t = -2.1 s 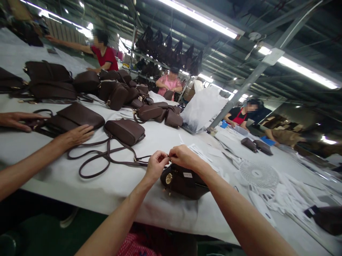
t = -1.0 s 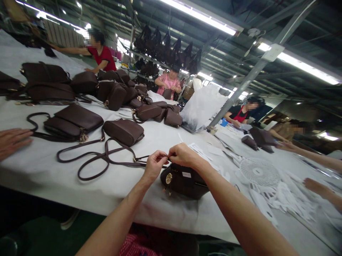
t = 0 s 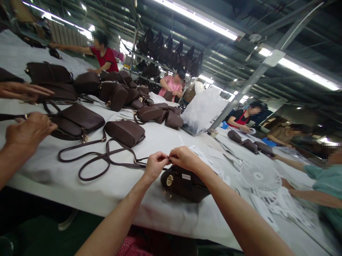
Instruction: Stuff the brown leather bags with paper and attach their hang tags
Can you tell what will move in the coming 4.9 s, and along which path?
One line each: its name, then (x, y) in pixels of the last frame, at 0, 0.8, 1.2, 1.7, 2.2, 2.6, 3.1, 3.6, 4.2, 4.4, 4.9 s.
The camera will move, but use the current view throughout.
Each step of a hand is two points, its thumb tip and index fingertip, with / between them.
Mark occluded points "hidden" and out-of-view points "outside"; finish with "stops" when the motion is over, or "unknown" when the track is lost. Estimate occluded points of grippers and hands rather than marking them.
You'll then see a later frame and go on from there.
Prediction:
brown leather crossbody bag with strap: (185, 184) (186, 184) (186, 184) (185, 184) (185, 183) (185, 184) (186, 179) (188, 182) (190, 183) (190, 182) (194, 184)
left hand: (171, 160)/(169, 160) (169, 160)/(168, 161) (168, 160)/(168, 159) (169, 160)/(168, 159) (169, 159)/(167, 158) (166, 156)/(163, 150) (167, 155)/(165, 152) (167, 157)/(167, 154) (165, 154)/(164, 152) (164, 152)/(163, 150) (168, 156)/(168, 150)
right hand: (172, 158)/(169, 161) (172, 158)/(169, 161) (172, 158)/(168, 161) (172, 159)/(169, 161) (179, 157)/(171, 156) (170, 159)/(168, 161) (171, 158)/(168, 160) (173, 157)/(170, 159) (182, 180)/(179, 176) (192, 193)/(178, 174) (193, 173)/(187, 177)

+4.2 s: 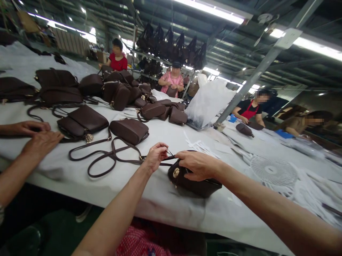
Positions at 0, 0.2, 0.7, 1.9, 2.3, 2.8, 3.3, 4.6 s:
brown leather crossbody bag with strap: (194, 178) (195, 177) (199, 179) (192, 180) (192, 180) (192, 180) (190, 174) (211, 192)
black hang tag: hidden hidden hidden (169, 152) (163, 150) (160, 151) (138, 165) (152, 182)
left hand: (168, 150)/(167, 148) (167, 148)/(165, 146) (171, 152)/(171, 146) (169, 149)/(169, 150) (160, 148)/(161, 148) (162, 149)/(163, 147) (135, 165)/(137, 164) (178, 117)/(188, 108)
right hand: (186, 175)/(183, 171) (197, 187)/(182, 170) (197, 168)/(191, 172) (174, 151)/(175, 153) (169, 151)/(166, 150) (166, 150)/(164, 151) (190, 166)/(188, 148) (204, 171)/(200, 149)

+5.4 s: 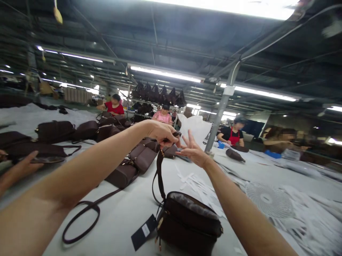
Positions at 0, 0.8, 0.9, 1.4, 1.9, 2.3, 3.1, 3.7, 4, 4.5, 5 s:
brown leather crossbody bag with strap: (189, 226) (182, 231) (183, 235) (183, 250) (178, 222) (173, 219) (167, 220) (169, 220) (168, 218) (171, 217) (175, 216)
left hand: (180, 145)/(183, 147) (172, 140)/(177, 139) (180, 142)/(185, 144) (180, 153)/(183, 148) (174, 149)/(169, 149) (142, 144)/(141, 149) (166, 161)/(161, 157) (147, 141)/(142, 149) (172, 157)/(167, 157) (189, 182)/(183, 174) (177, 184)/(179, 180)
right hand: (179, 153)/(185, 129) (304, 218)/(288, 201) (272, 205)/(256, 174) (188, 140)/(189, 147) (215, 172)/(194, 160) (207, 196)/(206, 200) (189, 159)/(189, 162) (182, 177)/(182, 181) (184, 172)/(187, 178) (187, 172)/(177, 156) (187, 173)/(183, 166)

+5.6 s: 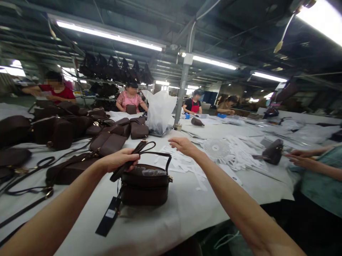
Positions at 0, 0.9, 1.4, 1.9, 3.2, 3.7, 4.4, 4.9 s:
brown leather crossbody bag with strap: (145, 185) (146, 184) (138, 200) (130, 203) (139, 204) (135, 206) (137, 204) (138, 204)
white paper strip: hidden (215, 174) (173, 203) (142, 186) (146, 172) (142, 166) (141, 167) (146, 165)
left hand: (143, 158)/(138, 160) (143, 157)/(138, 160) (139, 166)/(136, 166) (135, 167)/(135, 165) (136, 177)/(145, 151) (139, 169)/(146, 167) (137, 165)/(141, 160) (140, 173)/(144, 168)
right hand: (172, 144)/(168, 143) (200, 173)/(202, 177) (159, 197)/(162, 200) (136, 174)/(133, 179) (143, 174)/(141, 160) (139, 167)/(142, 170) (139, 169)/(144, 173) (140, 169)/(145, 168)

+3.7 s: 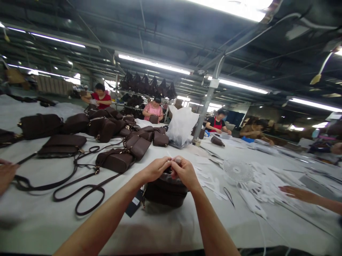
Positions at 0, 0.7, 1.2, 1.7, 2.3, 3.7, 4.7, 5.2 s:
white paper strip: (172, 162) (171, 163) (174, 163) (171, 165) (172, 152) (171, 163) (169, 181) hidden
left hand: (171, 164)/(174, 164) (167, 161)/(170, 159) (168, 168)/(172, 166) (167, 161)/(169, 160) (169, 168)/(178, 160) (169, 194)/(169, 190) (167, 194)/(170, 199) (170, 199)/(171, 204)
right hand: (171, 162)/(172, 165) (172, 163)/(173, 168) (172, 163)/(174, 165) (171, 158)/(171, 160) (168, 137)/(170, 140) (176, 173)/(175, 172) unknown

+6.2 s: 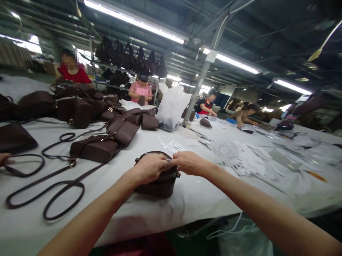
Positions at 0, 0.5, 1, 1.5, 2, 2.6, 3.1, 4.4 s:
brown leather crossbody bag with strap: (157, 178) (156, 180) (155, 183) (158, 183) (157, 187) (158, 187) (158, 181) (153, 180)
left hand: (165, 168)/(167, 172) (164, 173)/(170, 169) (164, 167)/(166, 166) (156, 162)/(159, 162) (155, 158)/(157, 158) (162, 168)/(163, 164) (148, 154)/(150, 152) (175, 176)/(177, 177)
right hand: (178, 169)/(174, 170) (172, 158)/(167, 158) (167, 160)/(164, 157) (172, 158)/(174, 159) (187, 198)/(186, 188) (182, 172)/(180, 169) (182, 173)/(174, 165) (180, 183)/(186, 168)

